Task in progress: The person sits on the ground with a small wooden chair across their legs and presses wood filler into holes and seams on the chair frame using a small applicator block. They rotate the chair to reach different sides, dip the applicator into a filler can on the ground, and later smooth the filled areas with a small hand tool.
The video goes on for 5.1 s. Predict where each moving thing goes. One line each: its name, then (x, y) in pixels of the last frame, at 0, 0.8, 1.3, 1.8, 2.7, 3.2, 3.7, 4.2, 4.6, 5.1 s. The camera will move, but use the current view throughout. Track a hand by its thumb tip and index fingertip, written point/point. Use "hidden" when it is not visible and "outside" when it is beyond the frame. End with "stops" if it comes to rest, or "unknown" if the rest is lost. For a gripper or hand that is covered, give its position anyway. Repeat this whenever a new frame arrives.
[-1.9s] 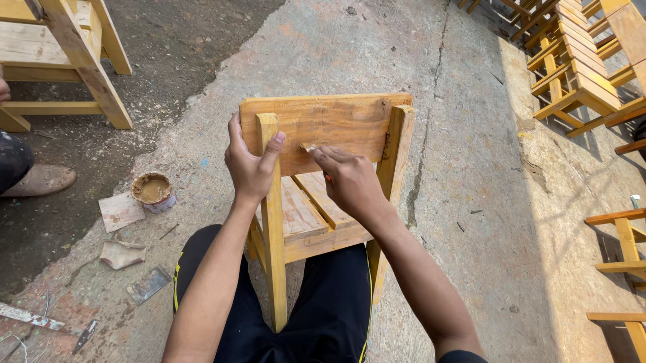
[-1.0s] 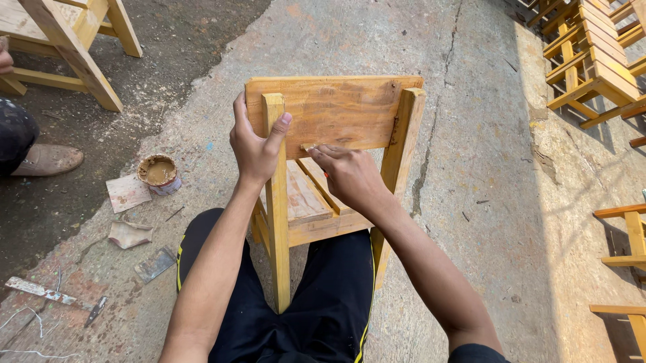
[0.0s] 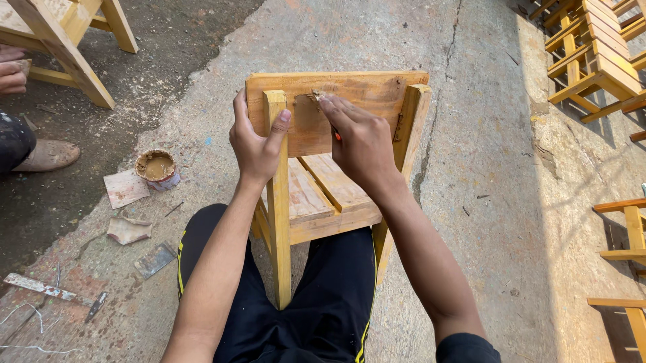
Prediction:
small yellow wooden chair: (331, 146) (328, 139) (332, 140) (328, 145) (326, 144) (331, 147) (326, 142) (323, 143) (322, 154) (321, 155)
putty knife with orange handle: (323, 105) (297, 119) (312, 103) (303, 98) (312, 88) (307, 94) (391, 97) (376, 127) (358, 139) (323, 147)
left hand: (288, 112)/(254, 84) (285, 103)/(251, 77) (287, 107)/(253, 81) (287, 107)/(254, 81) (281, 110)/(249, 82) (291, 113)/(256, 86) (283, 107)/(252, 82) (276, 112)/(243, 83) (274, 129)/(241, 100) (272, 130)/(238, 101)
right hand: (340, 124)/(325, 100) (311, 133)/(298, 117) (319, 127)/(304, 102) (323, 124)/(300, 111) (322, 114)/(306, 91) (324, 121)/(303, 107) (401, 109)/(380, 105) (376, 130)/(372, 117) (361, 147)/(358, 132) (329, 180)/(314, 155)

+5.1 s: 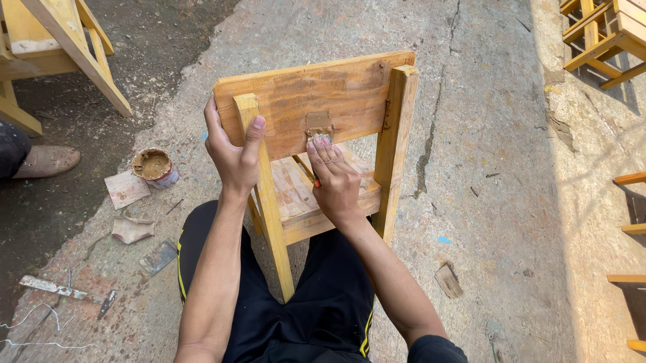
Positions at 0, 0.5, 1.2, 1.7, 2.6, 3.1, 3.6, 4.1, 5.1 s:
small yellow wooden chair: (315, 143) (316, 148) (316, 149) (318, 150) (318, 146) (314, 147) (302, 152) (300, 152) (302, 146)
putty knife with orange handle: (319, 134) (323, 127) (327, 137) (349, 130) (367, 151) (330, 185) (311, 187) (311, 186) (304, 179)
left hand: (261, 120)/(226, 92) (268, 125)/(231, 96) (268, 125)/(230, 97) (271, 127)/(233, 100) (267, 127)/(232, 100) (296, 132)/(302, 60) (288, 140)/(329, 65) (301, 127)/(328, 61) (307, 91)/(316, 60)
right hand: (327, 168)/(309, 143) (337, 153)/(321, 125) (333, 160)/(317, 135) (347, 136)/(348, 118) (368, 154)/(369, 139) (332, 181)/(332, 169) (316, 186)/(316, 176) (315, 185)/(314, 177) (308, 179)/(307, 172)

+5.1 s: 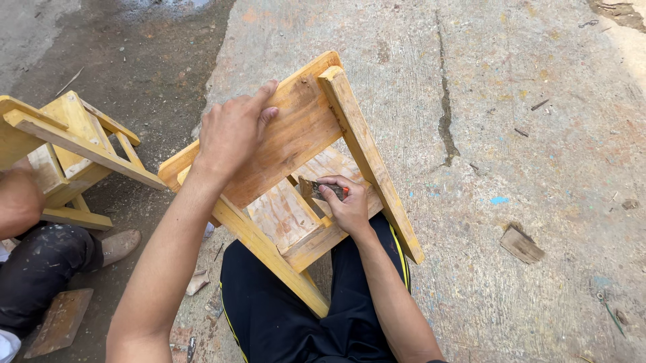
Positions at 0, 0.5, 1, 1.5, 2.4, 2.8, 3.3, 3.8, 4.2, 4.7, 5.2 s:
small yellow wooden chair: (293, 164) (298, 161) (296, 162) (291, 172) (288, 171) (304, 168) (311, 168) (313, 167) (314, 169) (317, 168) (318, 166)
putty knife with orange handle: (319, 190) (322, 188) (320, 190) (338, 194) (421, 178) (392, 122) (354, 115) (396, 103) (409, 82) (423, 90) (420, 99)
left hand: (278, 111)/(276, 79) (310, 168)/(325, 122) (316, 150)/(331, 108) (343, 145)/(326, 90) (257, 167)/(230, 125) (246, 155)/(220, 137) (245, 164)/(225, 142) (251, 162)/(230, 138) (259, 152)/(236, 132) (264, 152)/(237, 124) (265, 145)/(233, 117)
right hand: (322, 188)/(320, 182) (325, 187)/(322, 181) (324, 189)/(321, 181) (328, 191)/(326, 184) (436, 174)/(432, 167) (394, 125)/(394, 112) (353, 122)/(348, 108) (403, 101)/(399, 90) (413, 72)/(410, 66) (429, 77)/(429, 72) (423, 84)/(421, 80)

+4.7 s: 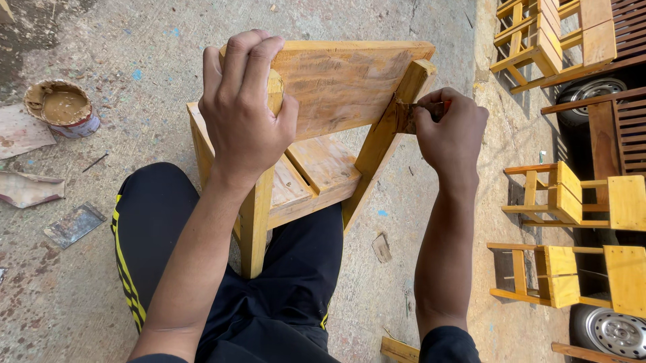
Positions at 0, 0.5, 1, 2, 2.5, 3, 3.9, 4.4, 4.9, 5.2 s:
small yellow wooden chair: (308, 134) (308, 131) (307, 131) (284, 128) (264, 127) (258, 124) (259, 126) (280, 129) stops
putty knife with orange handle: (411, 117) (403, 121) (408, 148) (375, 186) (401, 209) (400, 212) (367, 211) (365, 194) (335, 189) (321, 174)
left hand: (273, 91)/(277, 48) (280, 85)/(279, 38) (277, 90)/(276, 45) (347, 254)/(362, 221) (341, 172)/(322, 147) (314, 122)/(314, 122) (311, 135)/(323, 119) (303, 181)/(303, 167) (172, 78)/(150, 46) (182, 80)/(190, 69)
right hand: (421, 111)/(422, 107) (412, 112)/(411, 108) (421, 143)/(423, 139) (386, 186)/(388, 181) (413, 212)/(410, 203) (409, 214)/(410, 208) (374, 214)/(373, 208) (371, 199)/(369, 191) (342, 194)/(343, 175) (326, 177)/(334, 171)

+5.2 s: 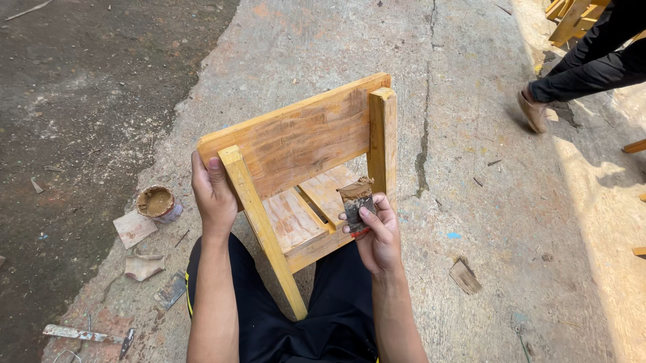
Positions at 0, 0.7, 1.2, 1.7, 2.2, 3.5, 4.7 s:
putty knife with orange handle: (357, 207) (319, 179) (278, 150) (262, 164) (258, 147) (268, 145) (285, 169)
left hand: (213, 158)/(224, 149) (222, 159)/(230, 149) (220, 161)/(230, 154) (209, 165)/(220, 155) (208, 164)/(219, 155) (219, 162)/(230, 156) (227, 159)/(235, 159)
right hand: (364, 209)/(370, 201) (319, 183)/(334, 175) (292, 174)/(270, 160) (270, 201)/(258, 177) (264, 177)/(254, 151) (287, 170)/(270, 151) (291, 175)/(284, 165)

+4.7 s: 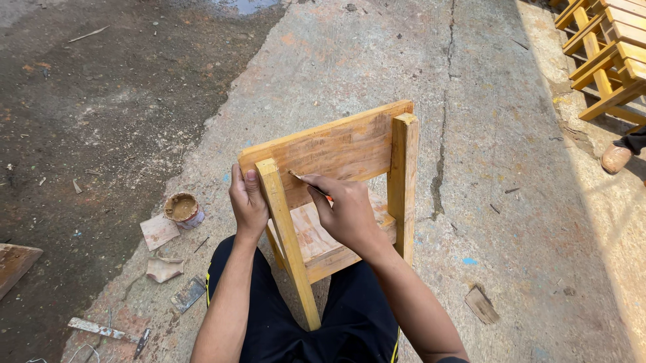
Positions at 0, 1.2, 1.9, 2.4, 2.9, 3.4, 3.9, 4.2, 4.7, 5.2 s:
small yellow wooden chair: (328, 190) (328, 188) (330, 190) (332, 191) (329, 188) (328, 189) (321, 189) (314, 188) stops
putty knife with orange handle: (306, 183) (335, 159) (334, 163) (350, 136) (292, 157) (349, 180) (359, 207) (359, 214) (355, 217) (357, 223)
left hand: (251, 171)/(258, 171) (253, 174)/(259, 171) (252, 173)/(260, 168) (257, 172)/(265, 167) (255, 171)/(263, 168) (255, 172)/(263, 170) (313, 161)/(315, 126) (322, 119)/(298, 129) (316, 129)/(303, 128) (323, 107)/(310, 113)
right hand: (311, 188)/(305, 178) (343, 171)/(336, 162) (345, 183)/(327, 170) (347, 136)/(347, 126) (290, 168)/(290, 154) (355, 175)/(346, 167) (371, 204)/(363, 193) (372, 211)/(364, 201) (368, 214)/(360, 204) (370, 220)/(363, 209)

